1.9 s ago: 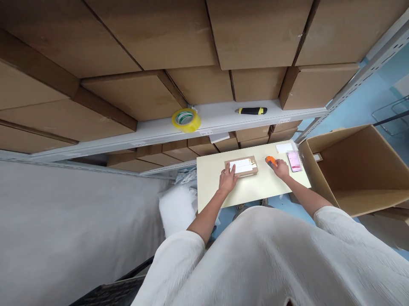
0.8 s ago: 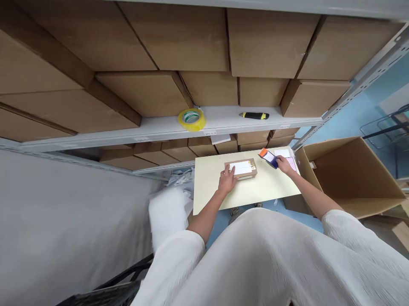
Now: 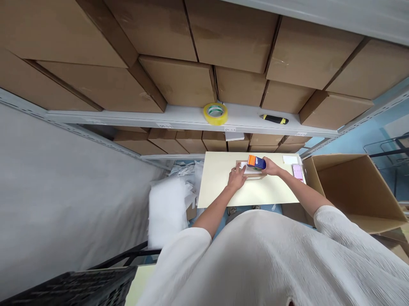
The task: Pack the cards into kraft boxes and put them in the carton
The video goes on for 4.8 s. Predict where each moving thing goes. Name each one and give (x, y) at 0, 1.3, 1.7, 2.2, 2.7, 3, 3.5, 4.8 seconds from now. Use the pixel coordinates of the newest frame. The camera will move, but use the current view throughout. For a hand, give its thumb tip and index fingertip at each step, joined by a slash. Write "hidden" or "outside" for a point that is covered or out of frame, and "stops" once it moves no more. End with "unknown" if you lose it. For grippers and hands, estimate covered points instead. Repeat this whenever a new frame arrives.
orange and blue tape dispenser: (257, 162) (253, 165) (254, 164) (251, 164) (251, 164) (251, 163) (251, 163) (286, 166)
left hand: (246, 177)/(245, 166) (240, 164)/(235, 157) (228, 164)/(221, 159) (229, 168)/(224, 164) (236, 168)/(232, 164) (236, 168)/(229, 163) (243, 175)/(240, 159) (244, 178)/(242, 160)
right hand: (261, 171)/(262, 163) (263, 174)/(261, 166) (264, 172)/(261, 165) (262, 169)/(258, 163) (261, 168)/(257, 163) (261, 168)/(257, 163) (260, 168)/(257, 163) (297, 171)/(291, 166)

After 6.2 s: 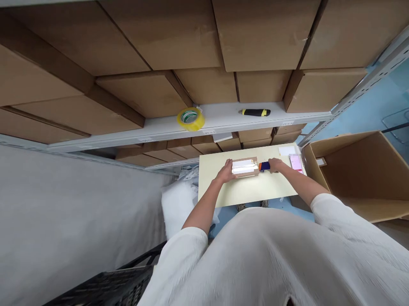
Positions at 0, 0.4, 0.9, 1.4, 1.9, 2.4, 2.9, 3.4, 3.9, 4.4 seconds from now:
orange and blue tape dispenser: (265, 166) (275, 162) (225, 120) (223, 113) stops
left hand: (238, 179)/(233, 159) (237, 178)/(232, 159) (237, 179)/(233, 162) (237, 179)/(233, 163) (244, 177)/(246, 163) (275, 171)/(278, 163) (281, 167)/(283, 161) (292, 152)/(291, 147) stops
right hand: (271, 175)/(269, 167) (277, 160)/(279, 165) (230, 126)/(229, 119) (240, 132)/(238, 122) (289, 172)/(286, 169) (300, 157)/(297, 154) (295, 154)/(294, 152) (299, 145)/(299, 144) (298, 145)/(297, 141) (297, 147)/(296, 144)

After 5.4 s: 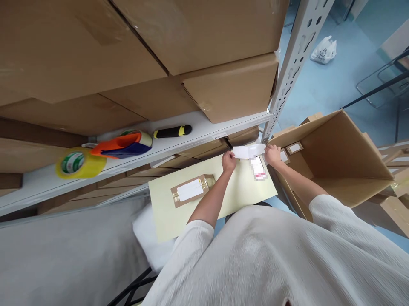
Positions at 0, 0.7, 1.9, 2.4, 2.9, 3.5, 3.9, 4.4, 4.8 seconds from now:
small kraft box: (192, 190) (192, 190) (192, 190) (192, 190) (192, 190) (192, 190) (192, 190) (200, 196) (225, 196)
white adhesive label: (241, 152) (226, 156) (186, 193) (188, 194) (189, 194) (188, 194) (188, 194) (196, 198) (222, 199)
white label backing sheet: (256, 150) (248, 154) stops
left hand: (232, 160)/(234, 157) (225, 161)/(225, 157) (171, 199)/(171, 200) (175, 202)/(174, 196) (176, 201)/(177, 196) (179, 204)/(184, 193) (190, 207)/(183, 190) (190, 209)/(193, 190) (211, 208)/(221, 190)
right hand: (266, 152)/(264, 151) (261, 159)/(261, 156) (190, 192)/(195, 187) (197, 191)/(196, 184) (201, 189)/(198, 185) (196, 195)/(195, 188) (200, 201)/(200, 183) (209, 205)/(205, 186) (230, 209)/(230, 187)

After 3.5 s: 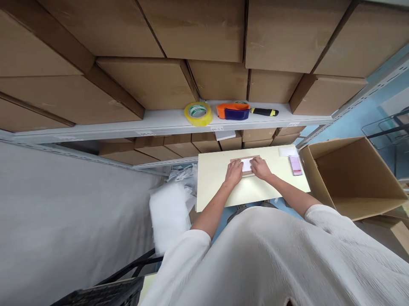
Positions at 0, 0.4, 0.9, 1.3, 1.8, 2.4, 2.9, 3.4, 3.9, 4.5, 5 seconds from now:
small kraft box: (246, 167) (246, 167) (253, 170) (281, 170) (347, 177) (353, 183) (339, 180) (323, 180) (311, 183) (307, 188) (310, 197)
white adhesive label: (246, 165) (246, 165) (254, 169) (283, 170) (351, 178) (356, 183) (341, 179) (324, 180) (312, 183) (308, 188) (310, 197)
left hand: (240, 170)/(243, 164) (245, 177)/(241, 162) (246, 178)/(253, 162) (271, 176)/(283, 163) (333, 180)/(351, 167) (342, 176)/(351, 169) (334, 172)/(337, 169) (322, 175)/(320, 172) (306, 180)/(306, 177) (298, 181)/(298, 181) (297, 185)/(297, 184)
right hand: (252, 167)/(250, 162) (252, 175)/(255, 160) (260, 178)/(260, 162) (283, 183)/(288, 163) (344, 190)/(364, 176) (353, 195)/(367, 187) (339, 189)/(352, 183) (325, 188)/(332, 182) (311, 190)/(318, 187) (305, 190)/(313, 192) (304, 193)/(312, 201)

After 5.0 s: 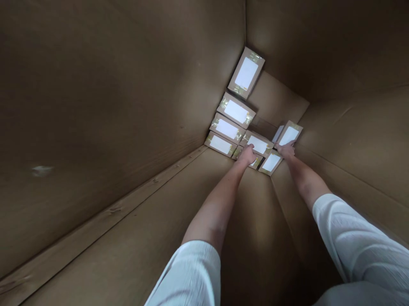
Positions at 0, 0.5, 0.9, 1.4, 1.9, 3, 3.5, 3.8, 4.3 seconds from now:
left hand: (254, 155)/(254, 148) (252, 153)/(252, 146) (255, 156)/(256, 145) (250, 234)/(255, 199) unknown
right hand: (275, 143)/(294, 143) (276, 143)/(286, 144) (283, 153)/(289, 145) (319, 215)/(313, 196) outside outside outside outside outside

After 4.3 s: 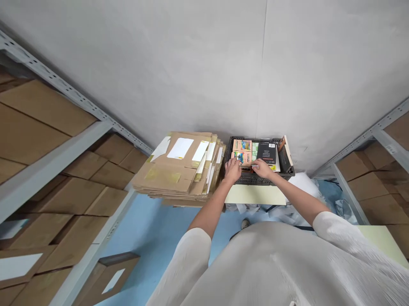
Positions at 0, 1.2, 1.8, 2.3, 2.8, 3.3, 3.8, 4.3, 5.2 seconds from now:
pink illustrated card pack: (242, 158) (242, 155) (288, 157) (368, 223) (385, 255) (381, 249) (372, 249) (376, 253) (371, 244)
left hand: (240, 168)/(242, 161) (237, 161)/(241, 158) (285, 156)/(289, 155) (367, 220)/(365, 221) (379, 246)/(375, 249) (369, 249)/(371, 256) (352, 241)/(359, 245) (351, 246)/(359, 250) (356, 232)/(359, 236)
right hand: (254, 167)/(251, 165) (246, 159)/(244, 158) (295, 160)/(292, 157) (374, 229)/(367, 226) (396, 268)/(386, 264) (388, 268)/(382, 259) (365, 256)/(366, 252) (378, 260)/(378, 262) (371, 254)/(368, 251)

